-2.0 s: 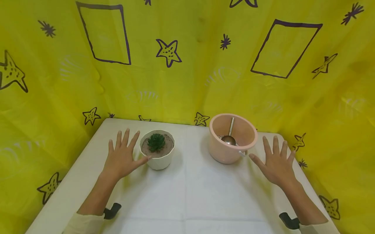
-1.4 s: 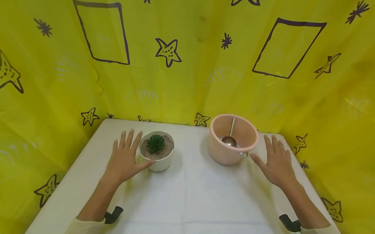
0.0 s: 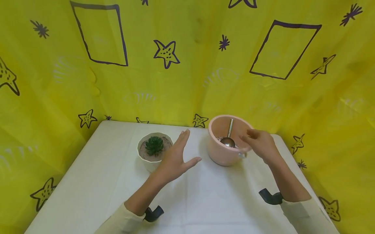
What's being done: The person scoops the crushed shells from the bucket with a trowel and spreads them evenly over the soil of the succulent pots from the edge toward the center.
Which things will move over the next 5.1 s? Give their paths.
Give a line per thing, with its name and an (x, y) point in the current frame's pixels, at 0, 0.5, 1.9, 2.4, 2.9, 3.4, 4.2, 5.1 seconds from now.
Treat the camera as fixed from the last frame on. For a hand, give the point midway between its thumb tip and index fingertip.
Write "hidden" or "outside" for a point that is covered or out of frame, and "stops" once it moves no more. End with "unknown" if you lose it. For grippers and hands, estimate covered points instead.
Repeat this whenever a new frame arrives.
left hand: (197, 144) (206, 141) (216, 137) (219, 136) stops
right hand: (248, 132) (244, 130) (234, 130) (232, 128) (232, 126) (234, 122) (234, 122) (243, 119)

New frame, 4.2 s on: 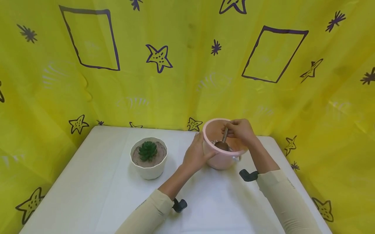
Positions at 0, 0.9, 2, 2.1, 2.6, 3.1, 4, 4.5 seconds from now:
metal trowel: (223, 144) (224, 139) (228, 137) (228, 137) (226, 137) (221, 138) (218, 139) (217, 139)
right hand: (228, 125) (236, 121) (237, 125) (237, 125) (235, 124) (234, 124) (230, 126) (230, 126)

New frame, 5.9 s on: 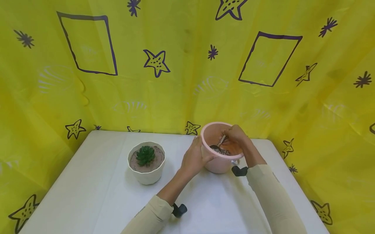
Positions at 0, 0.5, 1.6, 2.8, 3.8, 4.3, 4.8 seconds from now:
metal trowel: (216, 148) (217, 147) (218, 146) (221, 142) (221, 139) (222, 135) (225, 133)
scoopful of crushed shells: hidden hidden (218, 149) (218, 145) (216, 141) (216, 137) (220, 135)
right hand: (225, 135) (225, 134) (228, 132) (233, 128) (237, 127) (240, 126) (243, 126)

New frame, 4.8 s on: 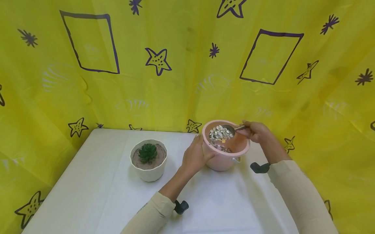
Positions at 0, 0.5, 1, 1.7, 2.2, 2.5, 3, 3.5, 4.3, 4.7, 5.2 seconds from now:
metal trowel: (226, 131) (231, 130) (231, 130) (229, 127) (222, 124) (219, 125) (212, 123) (199, 123) (184, 127) (179, 129) (176, 132)
scoopful of crushed shells: (221, 133) (226, 130) (226, 130) (223, 128) (216, 126) (213, 125) (207, 124) (194, 124) (179, 129) (174, 131) (172, 134)
left hand: (212, 143) (213, 143) (214, 144) (219, 147) (214, 147) (209, 147) (202, 149) (187, 145) (164, 146) (156, 149) (152, 154)
right hand: (244, 124) (249, 124) (250, 125) (249, 122) (241, 119) (238, 118) (231, 116) (217, 115) (203, 116) (198, 117) (194, 119)

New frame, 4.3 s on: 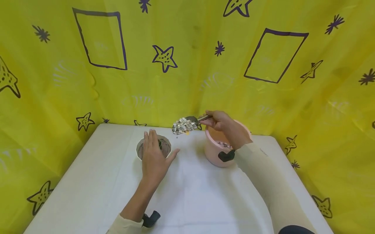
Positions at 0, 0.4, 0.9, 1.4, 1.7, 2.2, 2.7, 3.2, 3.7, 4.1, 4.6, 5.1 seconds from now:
metal trowel: (189, 124) (184, 125) (181, 128) (180, 130) (179, 131) (178, 133) (177, 132) stops
scoopful of crushed shells: (183, 125) (178, 128) (176, 131) (175, 133) (175, 134) (173, 136) (172, 136) stops
left hand: (169, 141) (161, 143) (157, 149) stops
right hand: (207, 113) (202, 114) (199, 116) (197, 117) (197, 117) (196, 118) (194, 118) stops

